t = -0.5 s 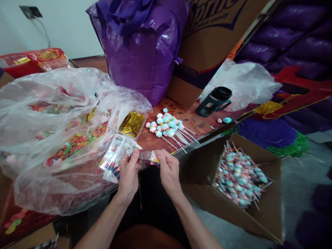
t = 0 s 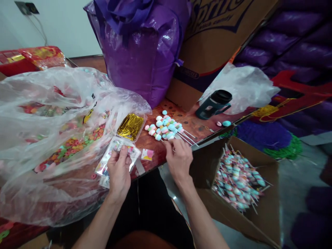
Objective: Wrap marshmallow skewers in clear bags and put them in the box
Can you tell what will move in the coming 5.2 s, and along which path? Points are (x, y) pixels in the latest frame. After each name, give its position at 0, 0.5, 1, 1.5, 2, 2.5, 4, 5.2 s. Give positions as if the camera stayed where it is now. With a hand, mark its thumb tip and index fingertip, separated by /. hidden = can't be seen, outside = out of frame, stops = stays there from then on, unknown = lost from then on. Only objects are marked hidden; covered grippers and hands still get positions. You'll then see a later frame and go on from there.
clear printed candy bag: (139, 153) (131, 148) (132, 149) (133, 154) (140, 156) (143, 159) (94, 140) (106, 138)
pastel marshmallow skewer: hidden (165, 138) (157, 158) (156, 163) (149, 162) (146, 160) (96, 142) (107, 139)
left hand: (129, 145)/(124, 152) (118, 141)/(118, 146) (120, 142)/(119, 147) (122, 143)/(121, 145) (131, 147)/(130, 147) (134, 148)/(134, 149) (107, 155)/(109, 153) (109, 155)/(105, 156)
right hand: (166, 141)/(166, 147) (176, 147)/(173, 147) (177, 170)/(174, 171) (175, 174)/(171, 175) (165, 175)/(161, 177) (158, 173)/(155, 176) (128, 134)/(125, 137) (123, 131)/(121, 134)

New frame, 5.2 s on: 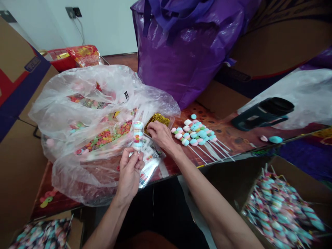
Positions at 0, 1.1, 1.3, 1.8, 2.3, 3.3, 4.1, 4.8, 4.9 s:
clear printed candy bag: (138, 135) (173, 145) (179, 148) (176, 153) (176, 149) (214, 174) hidden hidden hidden
pastel marshmallow skewer: (138, 136) (173, 146) (178, 150) (176, 153) (176, 150) (214, 175) hidden hidden hidden
gold twist tie: hidden (159, 157) (164, 158) (170, 165) (175, 173) (218, 203) hidden hidden hidden
left hand: (141, 152)/(134, 152) (169, 161)/(164, 163) (172, 164)/(163, 168) (171, 168)/(167, 169) (178, 168)/(169, 165) (224, 193)/(219, 204) (149, 154)/(147, 158) (136, 147)/(136, 151) (136, 146)/(135, 149)
right hand: (150, 129)/(147, 132) (169, 165)/(169, 169) (171, 168)/(172, 170) (171, 168)/(172, 172) (180, 175)/(171, 167) (230, 207)/(220, 203) (255, 200)/(255, 198) (176, 182)/(170, 180) (174, 181)/(167, 179)

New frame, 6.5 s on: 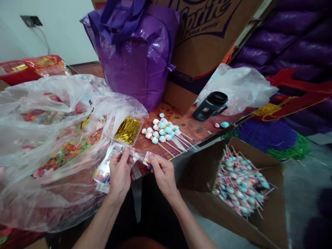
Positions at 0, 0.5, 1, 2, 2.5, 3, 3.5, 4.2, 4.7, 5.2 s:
clear printed candy bag: (139, 157) (129, 150) (122, 149) (123, 152) (126, 155) (129, 154) (131, 157) (135, 159) (135, 161) (136, 162)
pastel marshmallow skewer: hidden hidden (151, 151) (149, 162) (146, 166) (145, 162) (142, 162) (138, 163) stops
left hand: (131, 148)/(128, 151) (118, 143)/(116, 145) (110, 142)/(110, 147) (111, 144)/(111, 148) (114, 144)/(114, 146) (117, 145)/(117, 148) (125, 147)/(124, 149) (133, 151)/(134, 153) (132, 151)/(134, 154) (133, 150)/(135, 157)
right hand: (150, 156)/(153, 171) (169, 143)/(167, 145) (167, 163)/(165, 164) (171, 173)/(168, 174) (166, 175)/(164, 177) (163, 175)/(160, 179) (159, 175)/(156, 179) (147, 179)/(147, 184) (150, 175)/(147, 181) (154, 176)/(151, 181)

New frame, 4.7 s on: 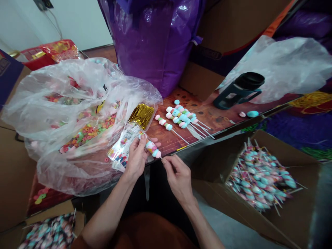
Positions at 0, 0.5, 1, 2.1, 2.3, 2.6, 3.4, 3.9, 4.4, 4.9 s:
clear printed candy bag: (149, 145) (150, 145) (148, 145) (140, 138) (132, 139) (109, 133) (122, 126) (139, 126) (149, 131) (155, 134)
pastel marshmallow skewer: (151, 147) (152, 148) (152, 149) (140, 138) (132, 140) (110, 134) (122, 128) (139, 126) (149, 131) (155, 135)
gold twist tie: hidden hidden hidden hidden hidden hidden (141, 112) (134, 140) (142, 146) hidden
left hand: (147, 134)/(148, 138) (147, 134)/(149, 141) (144, 132)/(148, 142) (154, 147)/(159, 149) (146, 150)/(151, 147) (120, 145)/(122, 145) (124, 138)/(125, 141) (140, 143)/(136, 142) (142, 145)/(141, 148) (149, 149)/(151, 150)
right hand: (164, 159)/(160, 164) (168, 160)/(165, 165) (169, 161)/(164, 165) (156, 158)/(153, 162) (148, 151)/(145, 161) (128, 149)/(130, 160) (141, 109)/(144, 110) (142, 143)/(147, 143) (145, 146)/(146, 152) (148, 149)/(150, 151)

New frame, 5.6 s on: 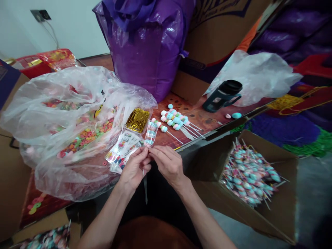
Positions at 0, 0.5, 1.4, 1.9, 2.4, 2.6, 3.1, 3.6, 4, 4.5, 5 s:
clear printed candy bag: (151, 133) (157, 132) (214, 164) hidden hidden hidden hidden hidden hidden hidden hidden
pastel marshmallow skewer: (151, 134) (157, 134) (214, 165) hidden hidden hidden hidden hidden hidden hidden hidden
single blue-white marshmallow: (170, 106) (170, 106) (170, 106) (170, 106) (170, 106) (170, 106) (169, 103) (156, 140) (155, 139) (156, 140) hidden
pastel marshmallow skewer: (160, 126) (160, 126) (160, 126) (160, 126) (160, 126) (160, 126) (160, 126) (160, 126) (167, 134) (166, 150) (164, 148)
left hand: (151, 149)/(148, 149) (158, 148)/(157, 148) (216, 183)/(207, 182) (132, 150)/(132, 151) (123, 142)/(123, 138) (123, 143)/(122, 140) (133, 140)/(134, 139) (157, 139)/(158, 136) (154, 139)/(157, 136) (152, 142)/(158, 141) (157, 140)/(161, 141)
right hand: (153, 153)/(145, 150) (157, 150)/(153, 152) (198, 192)/(194, 187) (221, 168)/(222, 171) (176, 150)/(171, 148) (180, 123)/(177, 124) (170, 102)/(169, 101) (169, 130)/(167, 130) (178, 142)/(173, 143) (178, 160)/(173, 162) (176, 157)/(170, 162)

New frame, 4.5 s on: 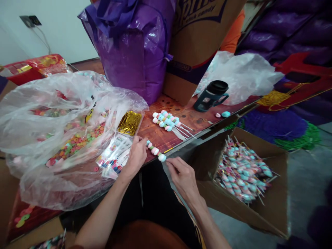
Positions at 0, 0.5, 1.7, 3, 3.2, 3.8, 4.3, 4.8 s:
single blue-white marshmallow: (147, 142) hidden (148, 129) stops
pastel marshmallow skewer: (157, 152) (155, 151) (154, 135) stops
clear printed candy bag: hidden hidden hidden (113, 159) (116, 162) (136, 158) (140, 161) (139, 157)
left hand: (144, 144)/(150, 143) (148, 143)/(152, 144) (107, 150)/(107, 148) (108, 153)/(106, 159) (111, 150)/(112, 156) (134, 152)/(133, 153) (133, 152)/(135, 156) (127, 149)/(128, 151)
right hand: (168, 161)/(164, 164) (166, 159)/(161, 164) (161, 146)/(161, 141) (134, 166)/(129, 165) (123, 168)/(124, 161) (146, 155)/(146, 162) (146, 154)/(146, 161) (152, 149)/(157, 164)

